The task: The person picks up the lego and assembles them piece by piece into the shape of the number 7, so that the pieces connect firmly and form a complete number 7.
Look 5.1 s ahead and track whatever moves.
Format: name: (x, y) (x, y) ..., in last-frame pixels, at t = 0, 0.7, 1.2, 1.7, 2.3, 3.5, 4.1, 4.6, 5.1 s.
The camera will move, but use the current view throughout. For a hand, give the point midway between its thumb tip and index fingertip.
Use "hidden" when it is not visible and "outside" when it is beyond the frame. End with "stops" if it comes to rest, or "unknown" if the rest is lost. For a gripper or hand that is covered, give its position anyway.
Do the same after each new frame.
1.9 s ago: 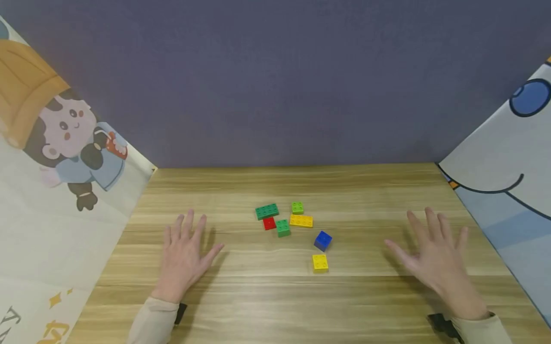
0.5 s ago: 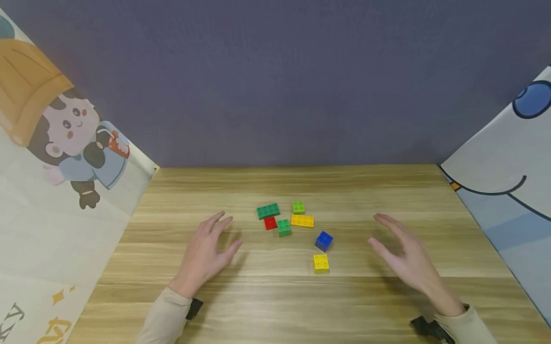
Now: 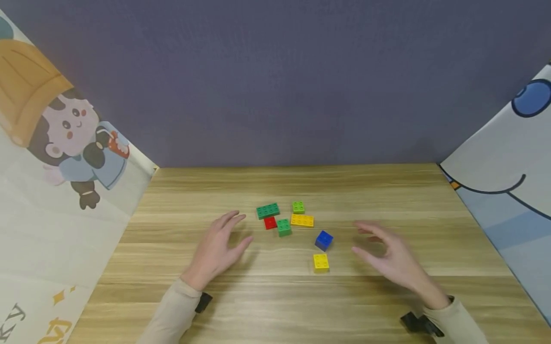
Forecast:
green square lego brick: (284, 227) (284, 227) (284, 227) (284, 227) (285, 227) (285, 236) (287, 237) (290, 241) (290, 242)
yellow square lego brick: (321, 262) (321, 262) (321, 262) (321, 262) (322, 262) (323, 262) (329, 261) (330, 258) (331, 255)
left hand: (250, 229) (266, 228) (281, 227) (287, 226) (291, 228) (290, 236) (289, 238) (293, 242) (292, 244)
right hand: (358, 238) (340, 251) (330, 258) (325, 262) (326, 264) (326, 265) (332, 263) (335, 261) (337, 257)

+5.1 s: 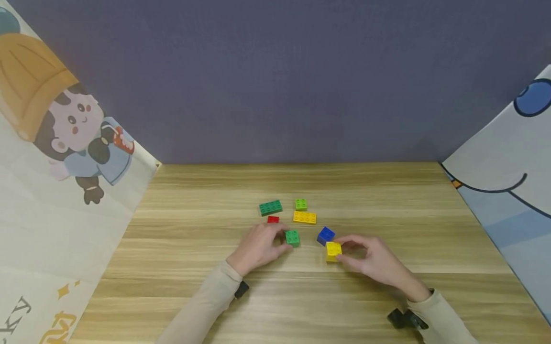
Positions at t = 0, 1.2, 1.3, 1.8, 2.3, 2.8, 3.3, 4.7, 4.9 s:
green square lego brick: (293, 239) (298, 243) (299, 244) stops
yellow square lego brick: (333, 251) (330, 239) (330, 238) (330, 235) (328, 233) (324, 235) (319, 236) (305, 239) (305, 239)
right hand: (338, 253) (336, 241) (336, 240) (337, 237) (334, 235) (330, 236) (324, 238) (310, 240) (307, 240)

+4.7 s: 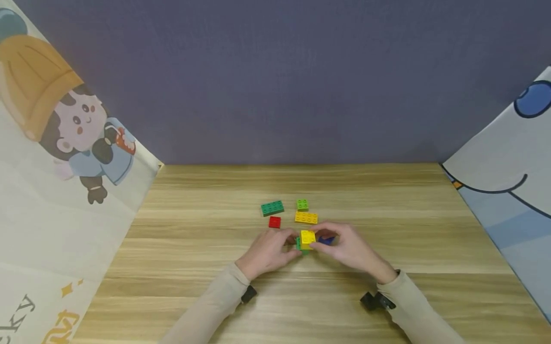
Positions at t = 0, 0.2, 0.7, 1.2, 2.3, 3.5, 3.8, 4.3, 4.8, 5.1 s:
right hand: (312, 240) (309, 240) (305, 242) (306, 241) (307, 242) (310, 242) (319, 237) (329, 233) (331, 236) (330, 239)

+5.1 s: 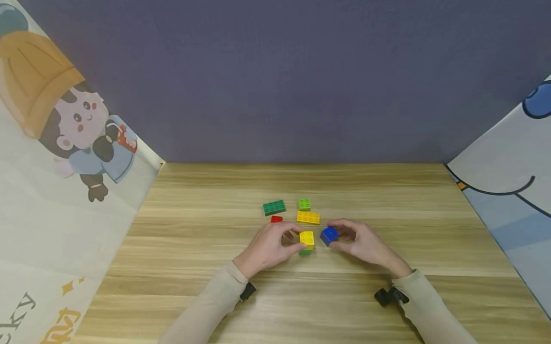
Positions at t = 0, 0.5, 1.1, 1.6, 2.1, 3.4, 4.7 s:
blue square lego brick: (329, 235) (328, 235) (329, 235) (329, 235) (328, 234) (322, 229) (314, 224)
right hand: (333, 237) (332, 236) (333, 235) (333, 234) (331, 234) (326, 230) (317, 227)

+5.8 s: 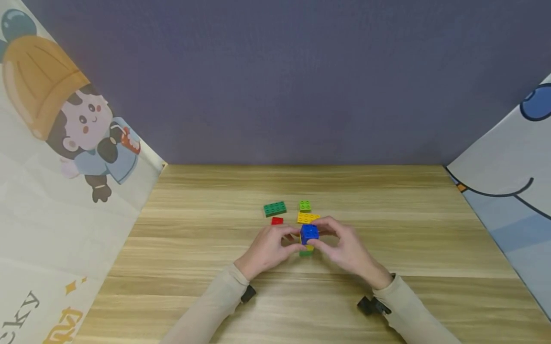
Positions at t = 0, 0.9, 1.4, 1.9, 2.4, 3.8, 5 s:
left hand: (308, 243) (310, 246) (306, 240) (306, 240) (302, 239) (307, 222) (309, 220)

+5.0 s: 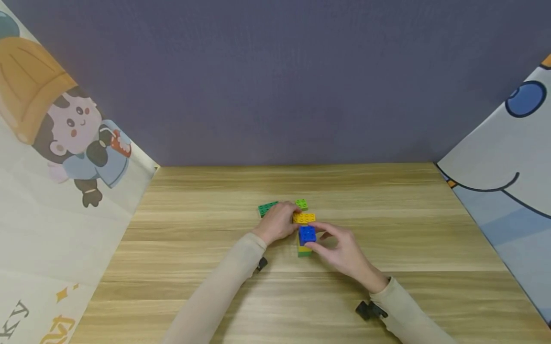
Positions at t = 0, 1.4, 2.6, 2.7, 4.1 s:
long yellow lego plate: (304, 218) (296, 216) (290, 218) (289, 216) (299, 226)
left hand: (304, 219) (297, 218) (290, 221) (289, 221) (297, 233)

